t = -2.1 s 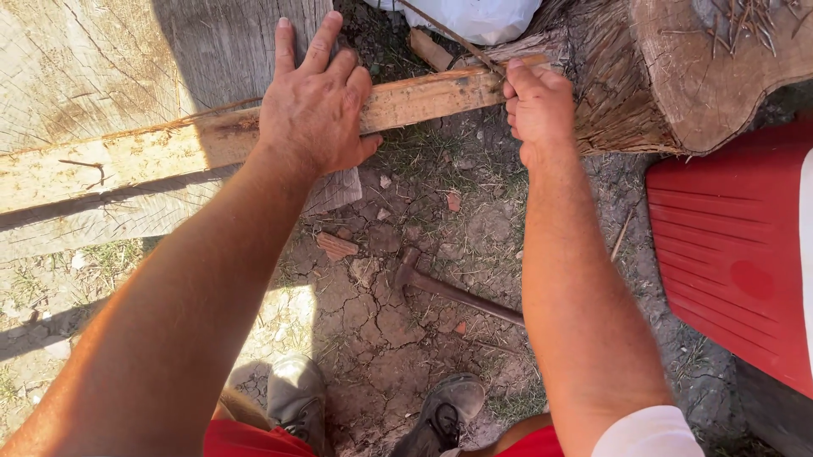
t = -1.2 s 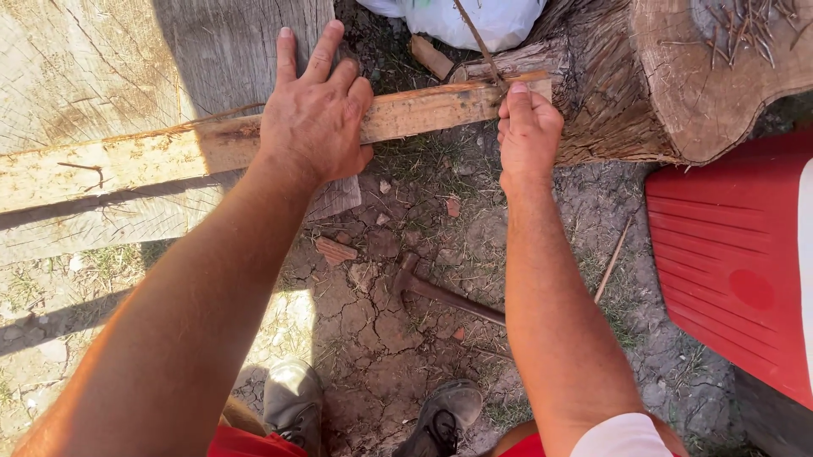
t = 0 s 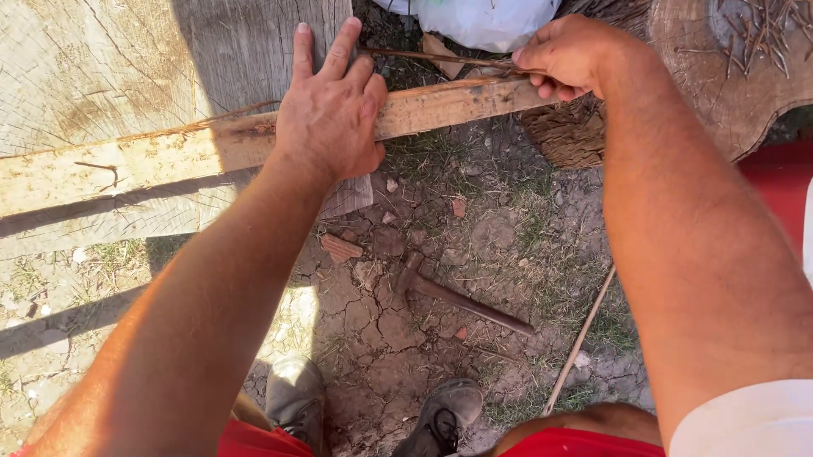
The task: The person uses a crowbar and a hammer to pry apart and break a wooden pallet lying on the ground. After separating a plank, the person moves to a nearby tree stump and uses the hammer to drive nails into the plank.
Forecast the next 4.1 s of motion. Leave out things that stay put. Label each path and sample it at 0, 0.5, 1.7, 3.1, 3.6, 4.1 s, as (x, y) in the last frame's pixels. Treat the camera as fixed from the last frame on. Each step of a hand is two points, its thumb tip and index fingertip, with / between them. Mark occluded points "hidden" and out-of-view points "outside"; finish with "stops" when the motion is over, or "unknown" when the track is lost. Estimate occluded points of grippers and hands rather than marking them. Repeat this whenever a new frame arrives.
claw hammer: (455, 300) (455, 300) (455, 300) (501, 306) (651, 141) (663, 145)
thin brown strip of wood: (464, 61) (486, 59) (453, 39) (473, 51) stops
left hand: (382, 151)/(373, 86) (384, 150)/(376, 89) (385, 143)/(379, 91) (417, 135)/(389, 83) stops
right hand: (518, 60)/(524, 69) (501, 80)/(517, 86) (498, 77)/(530, 89) (506, 309)/(484, 317) (671, 93)/(621, 116) (685, 89)/(637, 114)

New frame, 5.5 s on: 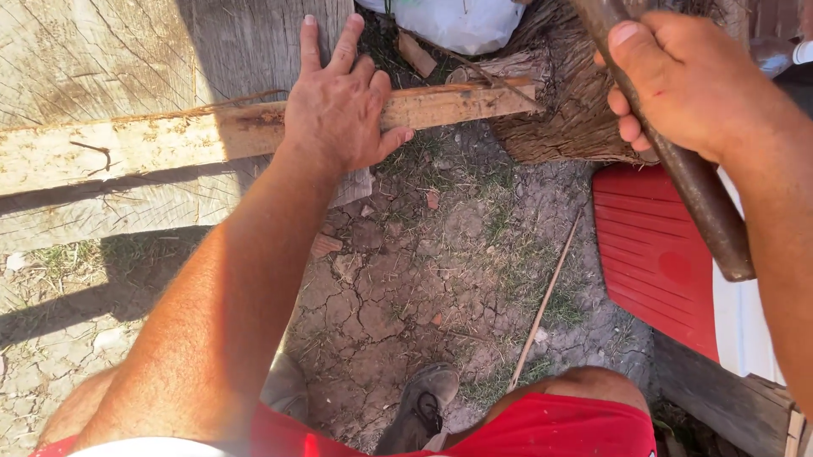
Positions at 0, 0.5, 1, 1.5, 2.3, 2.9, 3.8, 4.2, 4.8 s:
long wooden plank with nails: (264, 129) (262, 127) (261, 128) (262, 128) (267, 120) (237, 97) (245, 109) (260, 116) (258, 114)
claw hammer: (648, 108) (620, 133) (646, 116) (624, 124) (605, 155) (581, 310) (567, 321) (586, 258) (624, 211)
left hand: (416, 134)/(374, 87) (418, 131)/(373, 83) (416, 134)/(372, 83) (417, 133)/(373, 84) (418, 138)/(371, 86) (391, 125)/(372, 85) (365, 145)/(350, 90) (399, 153)/(349, 104) (393, 156)/(355, 100)
right hand: (619, 28)/(607, 66) (610, 72)/(582, 107) (638, 39)/(607, 78) (616, 63)/(585, 102) (591, 98)/(564, 131) (586, 298)/(549, 297) (568, 300)/(531, 299) (584, 241)/(552, 244) (624, 176)/(593, 183)

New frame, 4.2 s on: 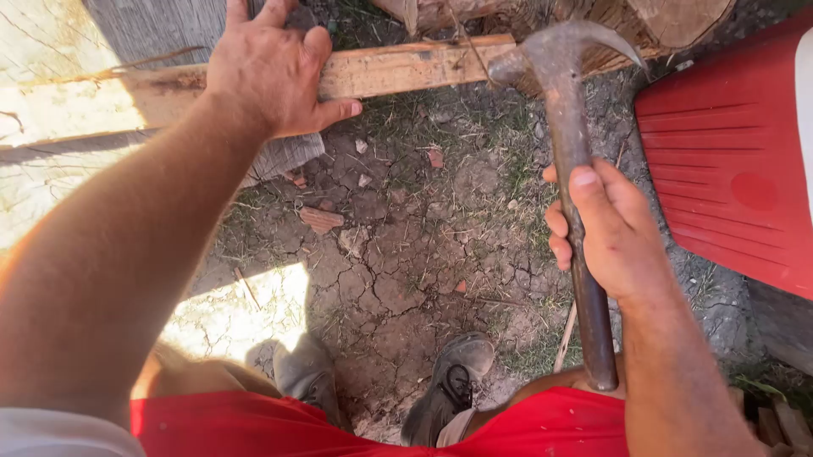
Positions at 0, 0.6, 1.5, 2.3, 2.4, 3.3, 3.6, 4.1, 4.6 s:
long wooden plank with nails: (203, 94) (205, 94) (209, 91) (213, 92) (213, 96) (169, 76) (314, 51) (196, 85) (204, 88)
claw hammer: (577, 190) (610, 116) (606, 107) (598, 85) (564, 108) (609, 243) (601, 269) (468, 224) (442, 235)
left hand: (362, 110)/(302, 66) (359, 115)/(309, 61) (362, 112)/(308, 65) (367, 113)/(317, 64) (366, 111)/(317, 65) (324, 105)/(337, 51) (317, 75)/(324, 51) (334, 108)/(320, 54) (333, 110)/(308, 59)
right hand: (577, 171)/(546, 183) (611, 72)/(578, 94) (601, 91)/(580, 106) (592, 85)/(581, 99) (559, 99)/(565, 123) (615, 240)/(578, 230) (604, 256)/(570, 249) (461, 232)/(469, 232) (450, 74)/(471, 66)

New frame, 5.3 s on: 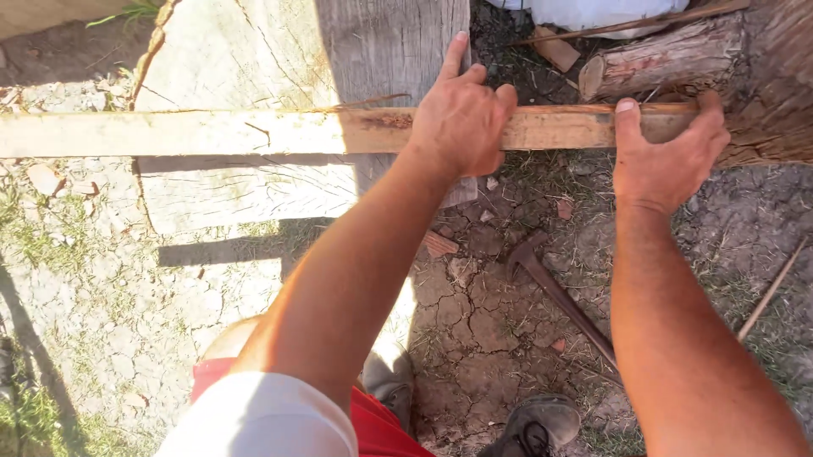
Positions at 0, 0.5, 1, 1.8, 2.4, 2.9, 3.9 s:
long wooden plank with nails: (368, 129) (381, 133) (382, 134) (385, 131) (390, 133) (390, 131) (381, 123)
claw hammer: (561, 300) (561, 300) (561, 300) (587, 301) outside outside outside
left hand: (492, 138)/(490, 122) (490, 160)/(478, 115) (484, 161)/(478, 109) (528, 159)/(474, 113) (532, 159)/(478, 115) (533, 158)/(478, 115) (530, 141)/(480, 89)
right hand: (629, 104)/(708, 93) (624, 106)/(703, 87) (631, 113)/(706, 88) (578, 281)/(564, 287) outside/(810, 197) outside outside/(806, 328)

